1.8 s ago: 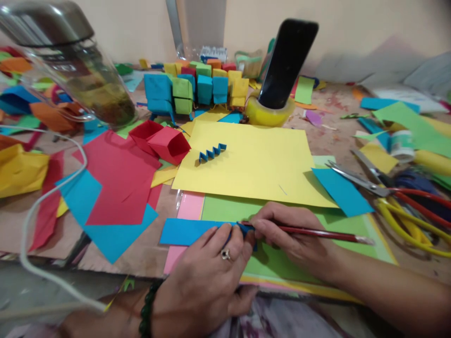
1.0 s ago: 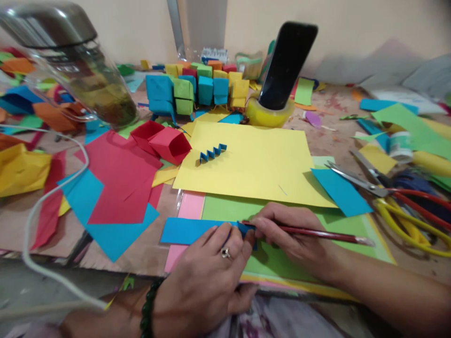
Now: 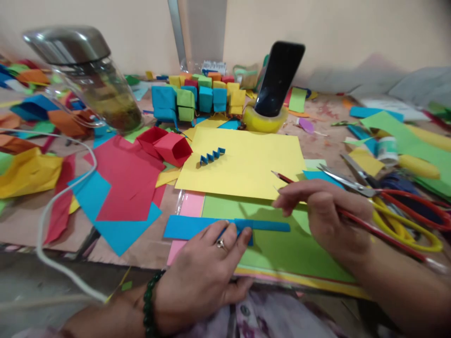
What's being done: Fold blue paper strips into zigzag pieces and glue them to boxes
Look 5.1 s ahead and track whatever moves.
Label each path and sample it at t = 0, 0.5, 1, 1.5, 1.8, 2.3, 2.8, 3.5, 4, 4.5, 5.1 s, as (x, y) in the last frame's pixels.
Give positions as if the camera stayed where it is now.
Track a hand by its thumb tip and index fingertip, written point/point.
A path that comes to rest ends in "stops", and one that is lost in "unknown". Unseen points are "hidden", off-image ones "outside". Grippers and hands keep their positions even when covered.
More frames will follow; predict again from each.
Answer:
red pencil: (349, 217) (315, 297) (271, 249) (306, 259) (306, 267) (307, 268) (310, 271) (311, 270) (309, 268) (388, 299) (311, 270)
narrow blue paper strip: (261, 225) (265, 242) (258, 253) (262, 234) (258, 235) (257, 233) (261, 235) (258, 233) (258, 232) (262, 235) (259, 232)
wide blue paper strip: (204, 229) (203, 244) (192, 247) (183, 242) (181, 242) (176, 232) (206, 236) (207, 235) (201, 235) stops
left hand: (251, 274)/(251, 230) (243, 281)/(244, 250) (234, 276)/(235, 247) (222, 265)/(223, 239) (207, 261)/(215, 248) (192, 259)/(210, 239) (228, 259)/(240, 241) (243, 269)/(248, 245) (242, 266)/(241, 243) (239, 263)/(242, 245) (236, 262)/(241, 247)
right hand: (299, 195)/(278, 197) (281, 266)/(276, 253) (263, 248)/(253, 237) (288, 243)/(281, 235) (292, 245)/(277, 237) (294, 245)/(278, 238) (294, 246)/(278, 239) (297, 247)/(277, 240) (294, 245)/(277, 235) (320, 252)/(329, 247) (296, 245)/(278, 239)

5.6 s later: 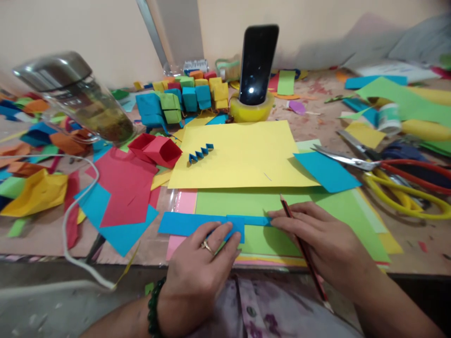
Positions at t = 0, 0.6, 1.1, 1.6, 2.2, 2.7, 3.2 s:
red pencil: (304, 250) (314, 243) (309, 243) (305, 251) stops
wide blue paper strip: (201, 226) (198, 231) (197, 233) (201, 236) (204, 227) stops
left hand: (232, 250)/(241, 235) (235, 250)/(241, 237) (235, 257)/(237, 240) (219, 266)/(236, 248) (226, 251)/(239, 235) (224, 246)/(236, 232) (224, 242)/(237, 231)
right hand: (291, 228)/(271, 224) (289, 226)/(283, 215) (286, 228)/(279, 218) (290, 227)/(272, 225) stops

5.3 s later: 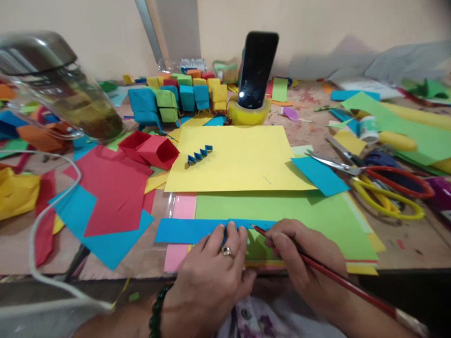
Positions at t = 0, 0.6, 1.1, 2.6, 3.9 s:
red pencil: (330, 274) (321, 270) (310, 275) (315, 272) (337, 253)
left hand: (248, 260)/(245, 229) (256, 270)/(245, 231) (250, 277)/(245, 231) (249, 274)/(245, 228) (212, 253)/(195, 214)
right hand: (273, 234)/(269, 246) (275, 236)/(271, 244) (356, 309)/(320, 294) (263, 236)/(266, 249) (317, 234)/(312, 214)

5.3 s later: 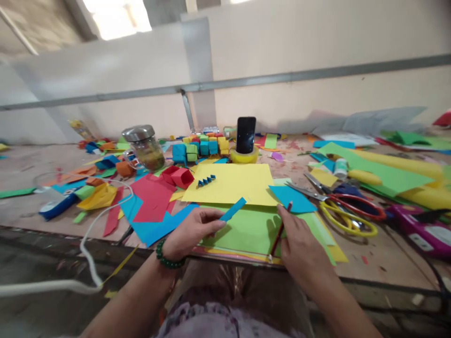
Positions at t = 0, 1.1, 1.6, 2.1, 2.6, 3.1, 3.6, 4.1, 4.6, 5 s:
red pencil: (280, 231) (243, 186) stops
narrow blue paper strip: (231, 212) (235, 276) outside outside outside outside outside (198, 308) (220, 317) outside
scissors with red and yellow handles: (333, 205) (329, 205) (346, 280) hidden hidden outside (313, 257) (306, 269) stops
left hand: (229, 222)/(231, 220) (250, 273)/(261, 265) outside unknown
right hand: (287, 232)/(276, 203) (338, 211)/(341, 207) unknown

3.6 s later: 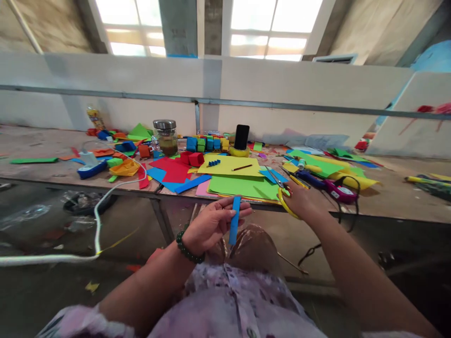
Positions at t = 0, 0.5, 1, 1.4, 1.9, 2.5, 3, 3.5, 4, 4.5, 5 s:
narrow blue paper strip: (235, 221) (225, 207) (239, 208) (240, 223) (237, 223) (235, 211) (234, 217) (247, 228) (247, 230) (245, 238) (246, 239)
left hand: (238, 212)/(241, 199) (218, 197)/(219, 194) (230, 206)/(234, 191) (231, 224)/(244, 216) (230, 229)/(243, 219) (223, 212)/(220, 204) (227, 221)/(238, 218) (237, 229)/(242, 229) (241, 233)/(243, 240) (232, 238)/(241, 240) (234, 242)/(247, 238)
right hand: (281, 191)/(283, 189) (254, 181)/(256, 194) (243, 214)/(242, 225) (247, 218)/(249, 237) (245, 229)/(250, 244) (244, 224)/(246, 237) (245, 226)/(248, 242) (249, 235)/(249, 228) (244, 231)/(243, 234) (252, 244)/(251, 241) (252, 247)/(247, 242)

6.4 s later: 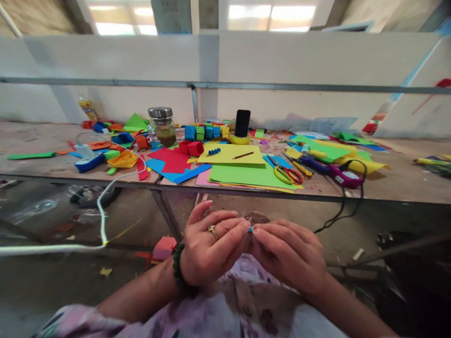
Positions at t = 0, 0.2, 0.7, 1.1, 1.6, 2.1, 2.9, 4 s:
narrow blue paper strip: (250, 229) (249, 228) (250, 226) (245, 218) (241, 211) (233, 218) (241, 228) (231, 223)
left hand: (243, 233)/(251, 229) (243, 231)/(250, 223) (244, 231)/(249, 225) (241, 226)/(249, 222) (238, 218)/(245, 214) (238, 209)/(240, 208) (239, 225)/(229, 183) (240, 216)/(241, 222)
right hand: (253, 236)/(252, 236) (254, 234)/(253, 234) (252, 231)/(255, 231) (249, 224)/(248, 224) (244, 221)/(241, 216) (247, 223)/(236, 209) (240, 211)/(245, 220) (235, 206)/(239, 214)

